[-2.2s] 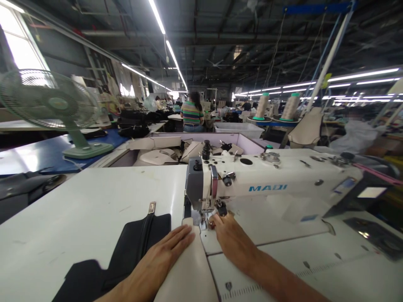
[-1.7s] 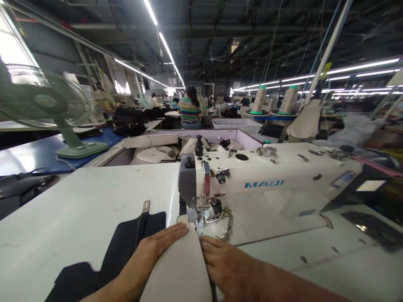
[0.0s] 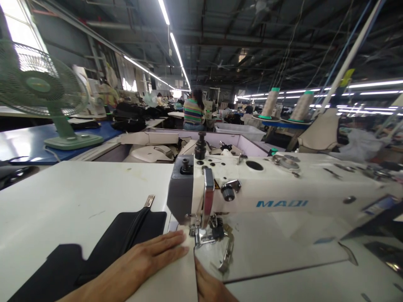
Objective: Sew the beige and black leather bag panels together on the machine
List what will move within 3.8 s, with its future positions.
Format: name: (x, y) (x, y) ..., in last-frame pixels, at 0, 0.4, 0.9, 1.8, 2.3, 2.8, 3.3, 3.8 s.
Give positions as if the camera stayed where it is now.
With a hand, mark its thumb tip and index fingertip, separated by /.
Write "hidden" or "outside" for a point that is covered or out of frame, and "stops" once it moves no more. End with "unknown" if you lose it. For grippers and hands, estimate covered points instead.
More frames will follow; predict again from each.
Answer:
beige leather bag panel: (175, 281) (175, 286) (176, 283) (178, 280) (178, 280) (177, 271) outside hidden
left hand: (172, 263)/(191, 250) (167, 274)/(189, 254) (170, 265)/(191, 248) (169, 262)/(192, 246) (174, 259)/(192, 246) (172, 257)/(195, 242) (166, 265)/(189, 246) unknown
right hand: (180, 282)/(168, 264) (183, 285)/(176, 282) (189, 287)/(173, 290) (185, 281)/(178, 282) (179, 285)/(168, 271) unknown

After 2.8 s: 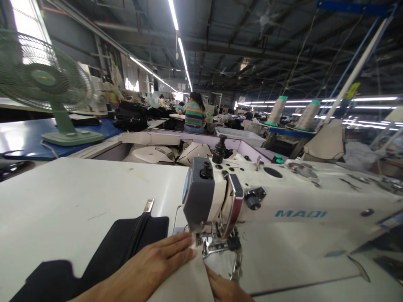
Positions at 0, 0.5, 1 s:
beige leather bag panel: (186, 284) outside hidden
left hand: (180, 266)/(204, 251) (173, 276)/(198, 255) unknown

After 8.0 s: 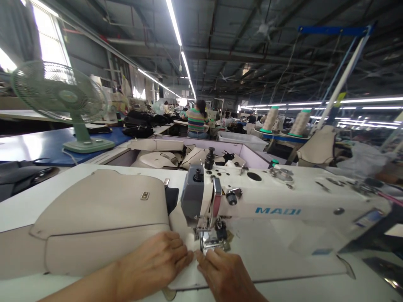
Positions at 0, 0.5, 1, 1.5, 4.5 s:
beige leather bag panel: (107, 222) (116, 216) (117, 209) (104, 214) outside
left hand: (187, 263)/(190, 262) (186, 249)/(187, 256) (189, 241)/(188, 247) (190, 242)/(188, 244) (113, 287)/(144, 270)
right hand: (201, 263)/(196, 258) (200, 258)/(198, 260) (203, 258)/(200, 259) (209, 251)/(207, 255) outside/(121, 301)

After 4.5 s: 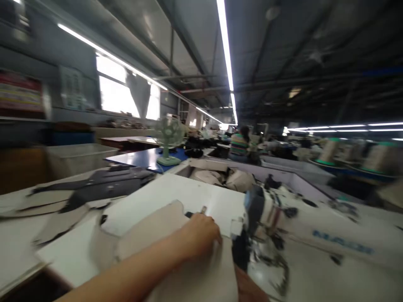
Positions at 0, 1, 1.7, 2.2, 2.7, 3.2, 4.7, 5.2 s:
beige leather bag panel: (167, 252) (206, 256) (212, 248) (208, 245) (208, 245) (208, 245) (207, 244) (206, 242)
left hand: (211, 245)/(223, 246) (235, 255)/(255, 268) (241, 255)/(245, 262) (233, 240)/(254, 255) (242, 249)/(250, 258) (242, 251)/(249, 262) (262, 262)/(254, 256) (236, 250)/(247, 259)
right hand: (216, 269)/(212, 258) outside (247, 286)/(239, 285) (246, 284)/(238, 286) (249, 288)/(241, 290) (252, 286)/(240, 277) (248, 285)/(241, 291) (250, 289)/(239, 278)

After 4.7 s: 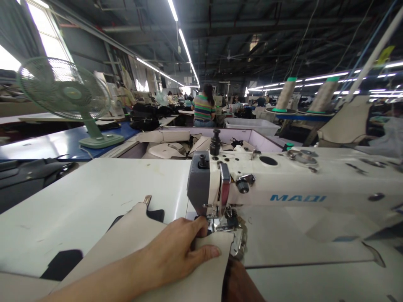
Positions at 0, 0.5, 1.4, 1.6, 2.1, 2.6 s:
beige leather bag panel: (135, 256) (135, 252) (135, 248) (137, 244) (141, 241) (138, 247)
left hand: (213, 248)/(206, 239) (182, 244)/(200, 243) (189, 239)/(200, 239) (194, 230)/(200, 237) (194, 230)/(200, 240) (198, 226)/(198, 237)
right hand: (200, 274)/(193, 283) (204, 275)/(191, 267) (212, 266)/(196, 263) (211, 259)/(196, 257) (209, 259)/(195, 258) (206, 257)/(197, 266)

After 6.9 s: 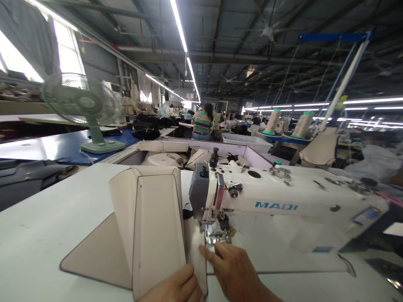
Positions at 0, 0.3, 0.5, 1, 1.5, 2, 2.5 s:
beige leather bag panel: (151, 231) (157, 220) (157, 212) (158, 204) (147, 197) (138, 217) (146, 210)
right hand: (214, 260)/(201, 249) (212, 259)/(202, 252) (212, 259)/(202, 253) (203, 248)/(204, 244) (207, 244)/(204, 250) (207, 267)/(200, 247) (205, 258)/(200, 238)

